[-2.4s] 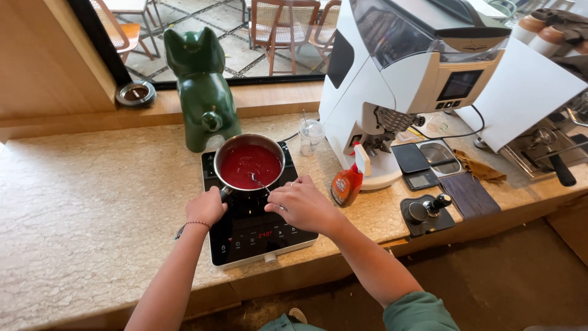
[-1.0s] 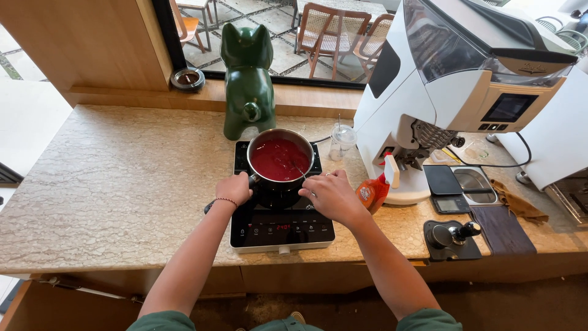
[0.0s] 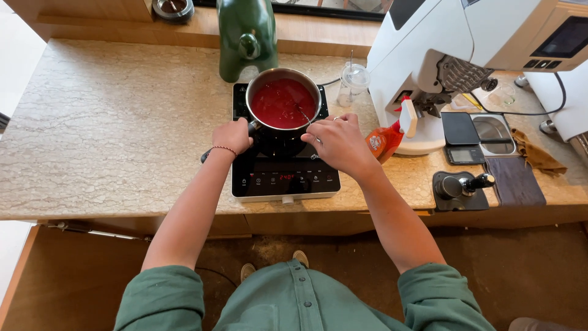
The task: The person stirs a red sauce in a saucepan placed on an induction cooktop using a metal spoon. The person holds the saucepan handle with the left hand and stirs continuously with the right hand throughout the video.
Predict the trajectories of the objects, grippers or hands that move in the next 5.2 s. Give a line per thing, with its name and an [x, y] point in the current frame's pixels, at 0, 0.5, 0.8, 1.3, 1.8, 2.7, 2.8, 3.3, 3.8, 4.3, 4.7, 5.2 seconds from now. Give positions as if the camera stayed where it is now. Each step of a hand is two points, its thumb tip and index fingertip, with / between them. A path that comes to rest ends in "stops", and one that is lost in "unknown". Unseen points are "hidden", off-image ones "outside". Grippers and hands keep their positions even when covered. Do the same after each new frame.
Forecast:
long metal spoon: [308, 120] [305, 125] [304, 117] [309, 121] [309, 125] [308, 121] [298, 125] [289, 124] [302, 117] [306, 118] [313, 118] [313, 124]
right hand: [305, 137]/[309, 139] [302, 142]/[305, 141] [305, 133]/[304, 127] [311, 135]/[312, 134] [304, 140]/[308, 141] [302, 140]/[306, 139] [296, 143]/[297, 143] [289, 141]/[290, 139] [303, 130]/[303, 128] [306, 137]/[306, 137] [314, 137]/[314, 137] [320, 140]/[317, 140]

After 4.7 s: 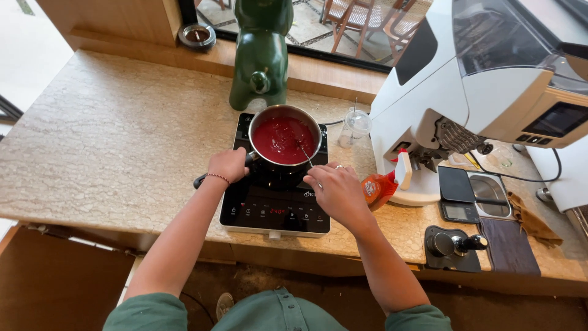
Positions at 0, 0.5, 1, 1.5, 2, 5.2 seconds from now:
long metal spoon: [309, 161] [307, 166] [294, 143] [286, 143] [293, 148] [307, 152]
left hand: [248, 170]/[239, 160] [248, 170]/[238, 161] [229, 172]/[229, 173] [230, 170]/[233, 175] [245, 167]/[225, 172] [250, 163]/[231, 161]
right hand: [307, 179]/[307, 179] [312, 184]/[310, 183] [302, 162]/[300, 159] [286, 163]/[288, 158] [292, 166]/[294, 163] [283, 168]/[288, 180]

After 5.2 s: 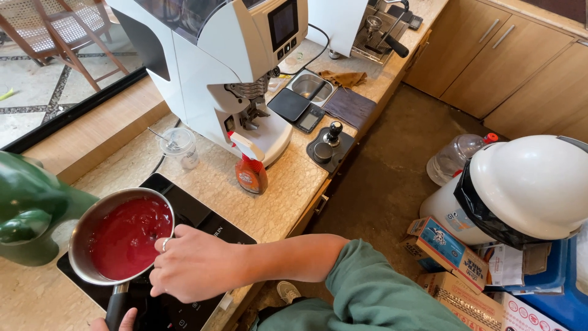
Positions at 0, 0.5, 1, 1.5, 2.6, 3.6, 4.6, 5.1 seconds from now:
long metal spoon: [158, 246] [149, 266] [126, 285] [125, 271] [138, 291] [127, 282] [140, 259] [150, 271]
left hand: [131, 295]/[112, 314] [129, 309]/outside [120, 319]/outside [121, 320]/outside [123, 319]/outside [122, 317]/outside [120, 322]/outside [119, 323]/outside
right hand: [156, 288]/[175, 286] [164, 292]/[186, 284] [143, 305]/[154, 295] [146, 287]/[147, 278] [153, 318]/[167, 306] [132, 301]/[141, 291] [158, 287]/[165, 277] [173, 303]/[180, 289]

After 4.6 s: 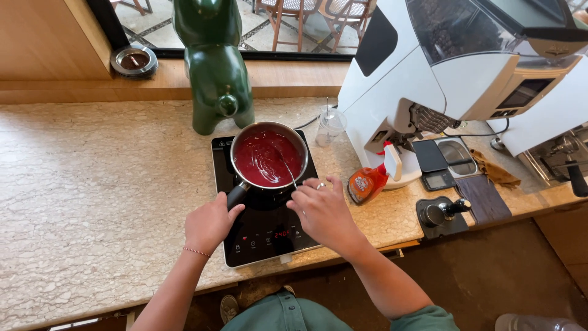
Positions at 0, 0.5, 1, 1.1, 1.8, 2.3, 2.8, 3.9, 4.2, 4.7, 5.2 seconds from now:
long metal spoon: [291, 177] [290, 189] [281, 194] [274, 184] [281, 195] [277, 188] [279, 173] [275, 193] [287, 189] [276, 195] [282, 176]
right hand: [289, 204]/[293, 202] [288, 222]/[294, 218] [285, 224]/[289, 217] [277, 204]/[280, 199] [284, 221]/[288, 217] [281, 206]/[282, 202] [284, 190]/[284, 186] [279, 217]/[282, 211] [288, 216]/[291, 212] [280, 211]/[279, 208] [287, 195]/[288, 190]

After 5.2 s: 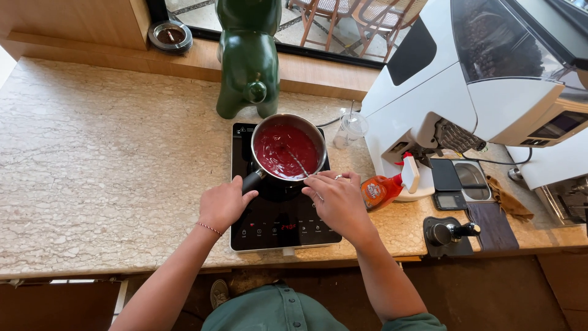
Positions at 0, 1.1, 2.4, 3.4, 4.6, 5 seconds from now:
long metal spoon: [303, 170] [295, 179] [300, 175] [310, 168] [298, 183] [311, 186]
right hand: [305, 190]/[306, 185] [300, 197]/[298, 194] [303, 187]/[301, 184] [309, 187]/[309, 184] [300, 205]/[299, 202] [310, 210]/[312, 209]

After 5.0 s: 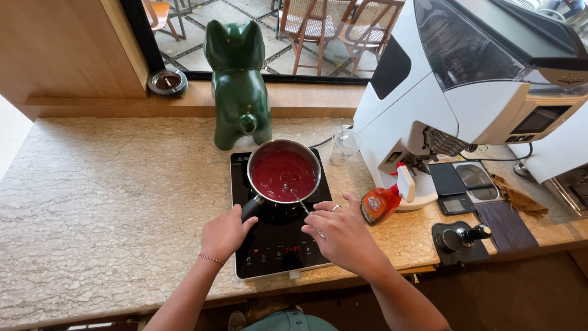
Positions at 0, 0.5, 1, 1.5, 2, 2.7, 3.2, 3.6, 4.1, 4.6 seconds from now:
long metal spoon: [303, 206] [296, 211] [291, 206] [294, 201] [293, 202] [313, 194] [311, 197] [310, 189] [307, 204] [300, 210]
right hand: [304, 230]/[307, 229] [297, 230]/[297, 227] [296, 225]/[295, 220] [297, 216]/[297, 213] [296, 218]/[295, 214] [312, 214]/[315, 213] [311, 219]/[313, 218] [310, 209]/[312, 209] [304, 227]/[307, 228] [295, 237]/[297, 232]

